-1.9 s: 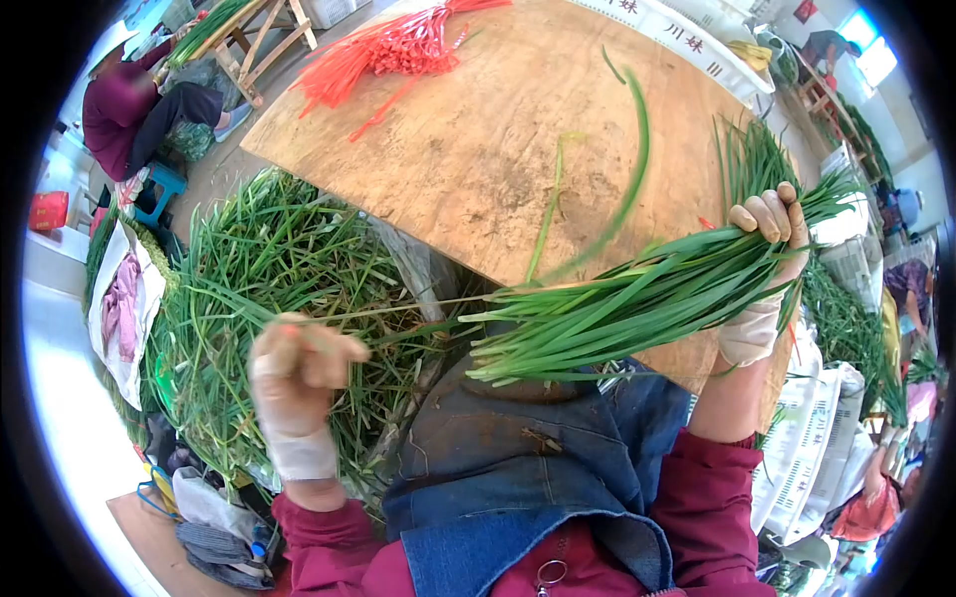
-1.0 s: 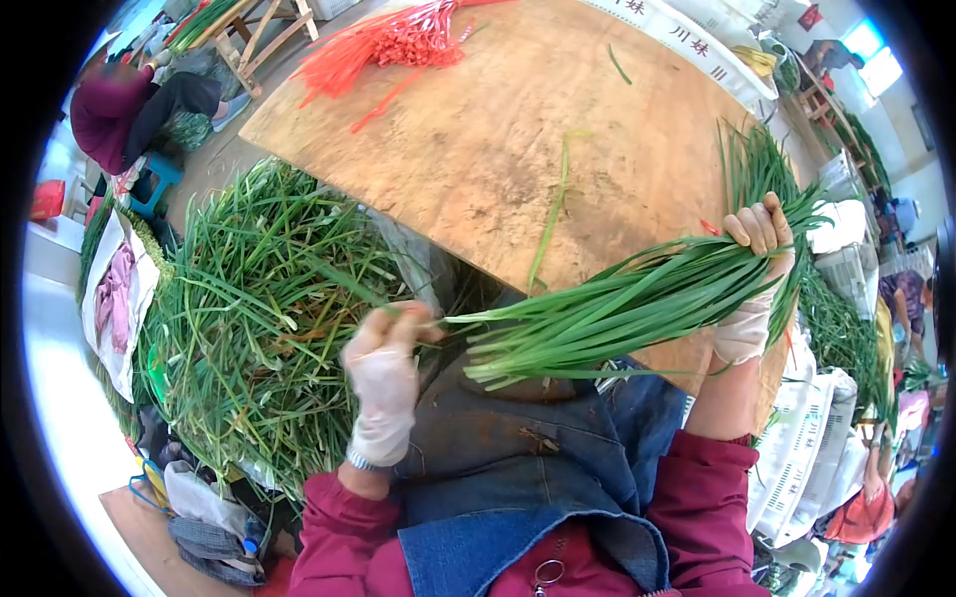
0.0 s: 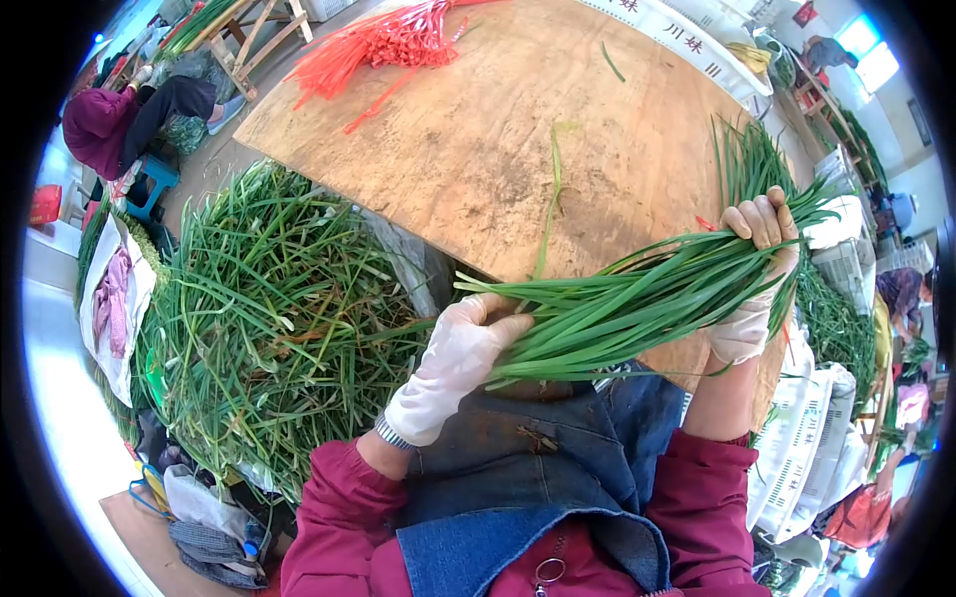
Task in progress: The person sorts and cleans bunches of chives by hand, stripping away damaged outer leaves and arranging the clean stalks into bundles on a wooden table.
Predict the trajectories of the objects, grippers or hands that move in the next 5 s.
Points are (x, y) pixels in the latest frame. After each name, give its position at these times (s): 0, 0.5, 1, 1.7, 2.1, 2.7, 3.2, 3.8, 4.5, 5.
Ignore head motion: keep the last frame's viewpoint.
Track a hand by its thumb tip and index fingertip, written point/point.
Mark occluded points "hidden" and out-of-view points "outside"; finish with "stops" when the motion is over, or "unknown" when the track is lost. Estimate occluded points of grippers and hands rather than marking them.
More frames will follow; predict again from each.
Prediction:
bunch of green chives: (642, 301) (641, 301) (634, 301) (602, 274) (605, 266) (594, 251) stops
left hand: (523, 318)/(524, 307) (374, 333)/(377, 328) (452, 355)/(454, 332) (343, 375)/(328, 341) (426, 255)/(426, 230) (475, 303)/(478, 288) (344, 360)/(337, 358) (432, 304)/(439, 304) (477, 311)/(469, 300) (347, 320)/(345, 316)
right hand: (788, 207)/(782, 194) (776, 205)/(772, 193) (785, 213)/(781, 203) (723, 159)/(716, 165) (704, 158)/(697, 167) (690, 164)/(676, 170) (689, 165)/(676, 171) (692, 165)/(678, 171) (695, 164)/(683, 177) (687, 167)/(668, 173)

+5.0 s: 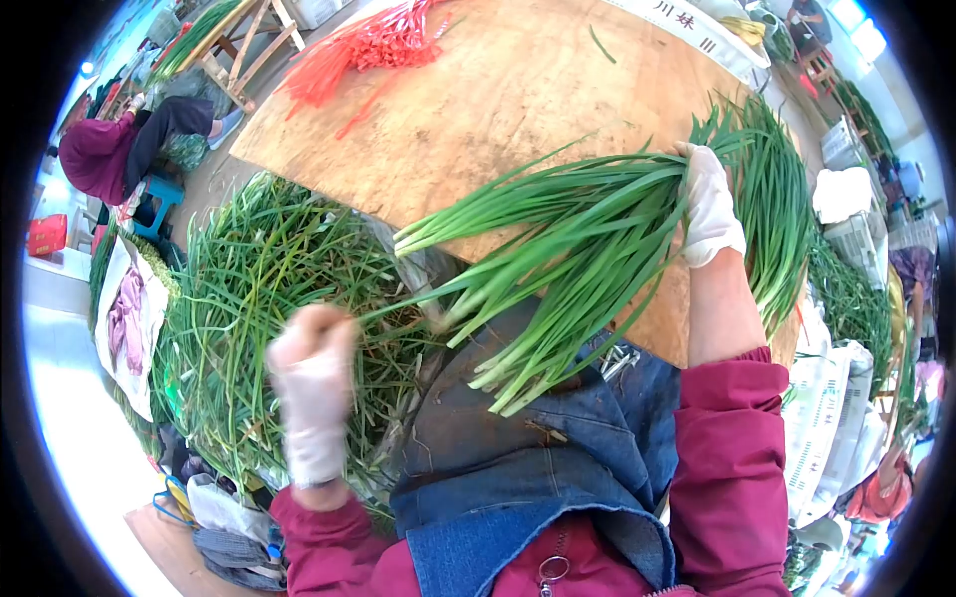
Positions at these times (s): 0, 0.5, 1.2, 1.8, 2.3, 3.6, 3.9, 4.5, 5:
bunch of green chives: (592, 242) (591, 241) (587, 243) (586, 241) (586, 241) (584, 244) (590, 244) (592, 245) (573, 233)
left hand: (345, 323)/(342, 318) (475, 341)/(470, 325) (270, 388)/(269, 383) (467, 319)/(464, 305) (386, 326)/(382, 330) (383, 326)/(380, 329) (414, 267)/(389, 239) (426, 250)/(417, 243) (346, 259)/(347, 259)
right hand: (683, 145)/(665, 152) (685, 144)/(668, 150) (684, 142)/(669, 149) (686, 142)/(679, 156) (681, 139)/(677, 155) (680, 142)/(672, 153) (680, 141)/(671, 153) (681, 142)/(673, 154) (671, 120)/(659, 130)

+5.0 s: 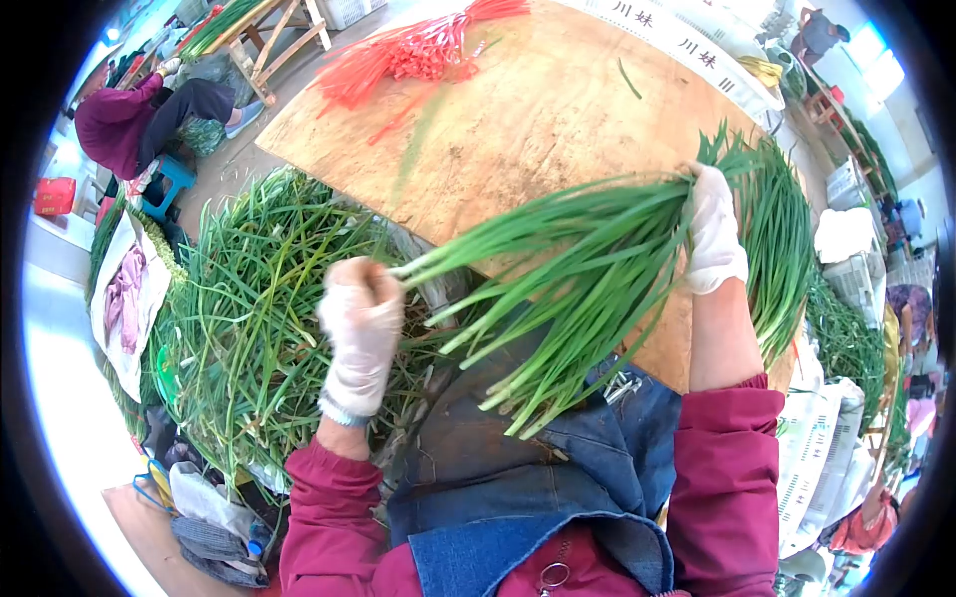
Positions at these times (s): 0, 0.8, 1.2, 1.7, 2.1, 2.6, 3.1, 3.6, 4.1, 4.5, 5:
bunch of green chives: (590, 261) (594, 214) (590, 222) (587, 222) (588, 223) (584, 224) stops
left hand: (375, 265)/(376, 266) (462, 266)/(456, 248) (451, 279)/(452, 272) (359, 335)/(351, 312) (473, 276)/(467, 270) (462, 315)/(467, 294) (480, 314)/(496, 280) (380, 314)/(386, 296) (391, 370)/(400, 345) (473, 305)/(475, 290) (226, 371)/(219, 361)

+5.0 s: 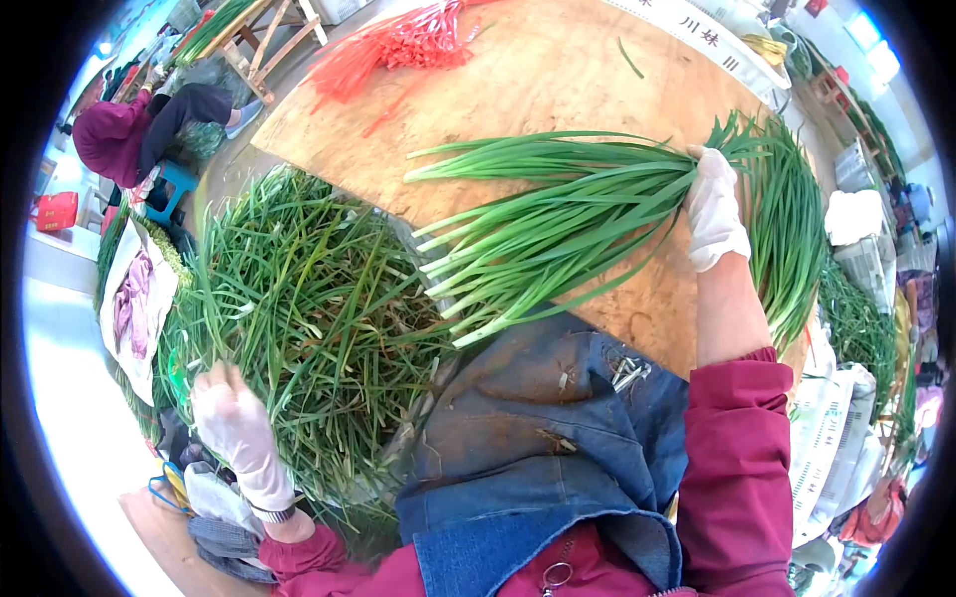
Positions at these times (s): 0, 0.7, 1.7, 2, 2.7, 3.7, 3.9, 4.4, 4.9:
bunch of green chives: (583, 209) (579, 212) (577, 217) (578, 218) (579, 217) (584, 223) (582, 224) (579, 226) (589, 233)
left hand: (229, 372)/(222, 363) (461, 323)/(469, 309) (278, 395)/(286, 387) (464, 373)/(456, 339) (276, 390)/(269, 384) (519, 353)/(521, 359) (499, 364)/(497, 357) (321, 402)/(309, 385) (420, 382)/(418, 382)

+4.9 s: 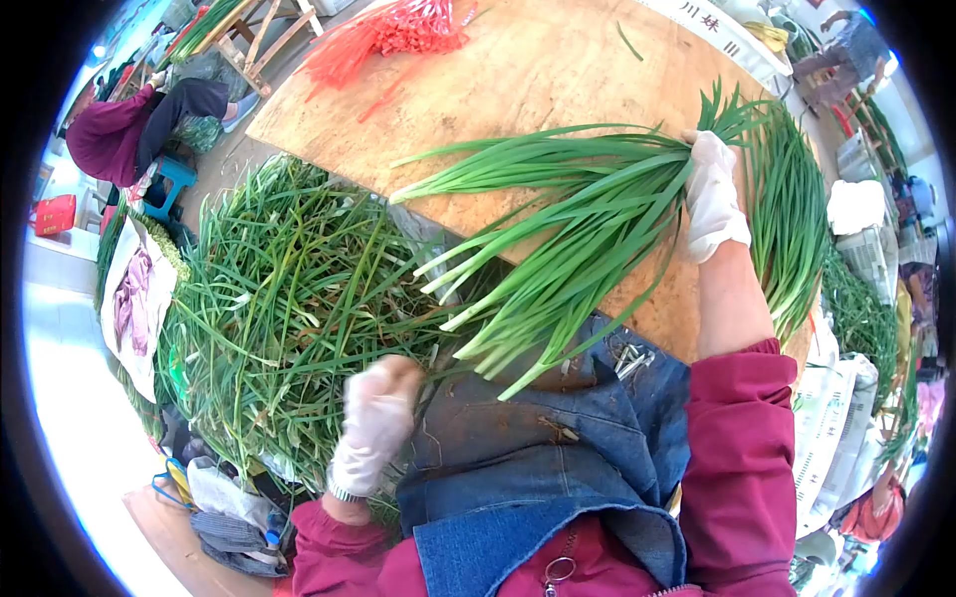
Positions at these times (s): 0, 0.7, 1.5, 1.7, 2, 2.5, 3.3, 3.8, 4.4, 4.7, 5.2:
bunch of green chives: (590, 216) (591, 219) (637, 240) (615, 245) (615, 245) (624, 249) (618, 255) (618, 250) (608, 258) (647, 268) (625, 296)
left hand: (419, 370)/(416, 370) (388, 318)/(389, 334) (531, 359)/(533, 336) (494, 337)/(498, 325) (483, 344)/(484, 315) (588, 415)/(602, 400) (581, 437)/(603, 411) (588, 416)/(597, 411) (518, 377)/(506, 333) (579, 405)/(593, 344) (481, 401)/(492, 370)
right hand: (693, 130)/(690, 145) (690, 132)/(684, 140) (693, 69)/(685, 83) (712, 69)/(723, 88) (741, 321)/(723, 321) (629, 352)/(614, 350) (624, 353)/(612, 353) (599, 347)/(600, 333) (619, 358)/(612, 338) (616, 359)/(598, 338) (620, 390)/(562, 345)

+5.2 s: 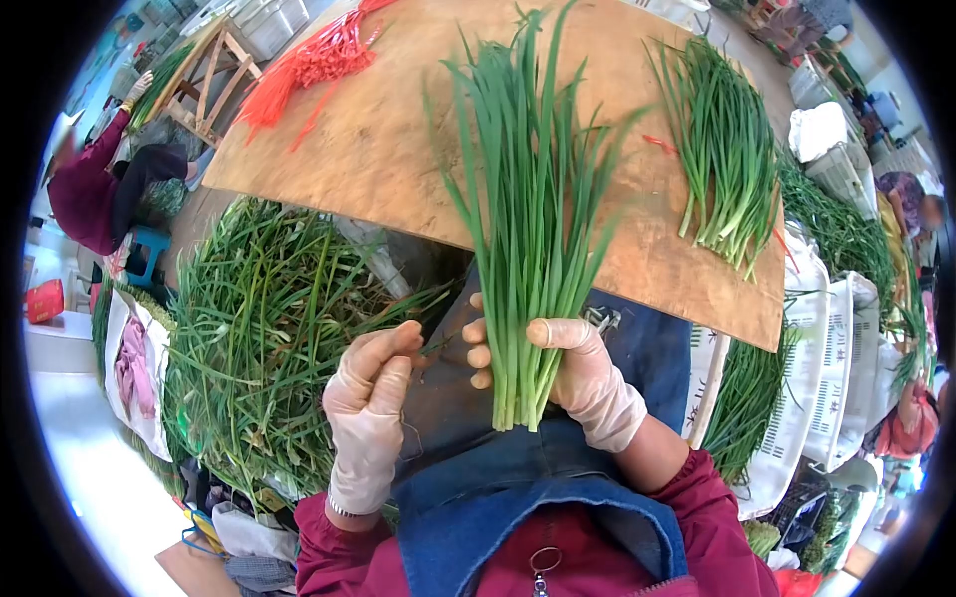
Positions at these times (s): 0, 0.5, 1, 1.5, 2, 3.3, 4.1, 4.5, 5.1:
bunch of green chives: (530, 239) (509, 246) (508, 245) (510, 245) (514, 244) (481, 260) (549, 82) (613, 53) (737, 117)
left hand: (408, 363)/(413, 332) (423, 370)/(419, 338) (457, 356)/(458, 363) (503, 389)/(494, 384) (418, 384)/(425, 387) (503, 317)/(501, 316) (585, 243)/(558, 157) (629, 163)/(629, 115) (768, 134)/(737, 133)
right hand: (538, 328)/(482, 300) (536, 326)/(462, 303) (536, 325)/(463, 303) (532, 315)/(466, 301) (536, 307)/(474, 295) (478, 392)/(449, 376) (558, 161)/(562, 101) (625, 125)/(642, 79) (756, 104)/(755, 120)

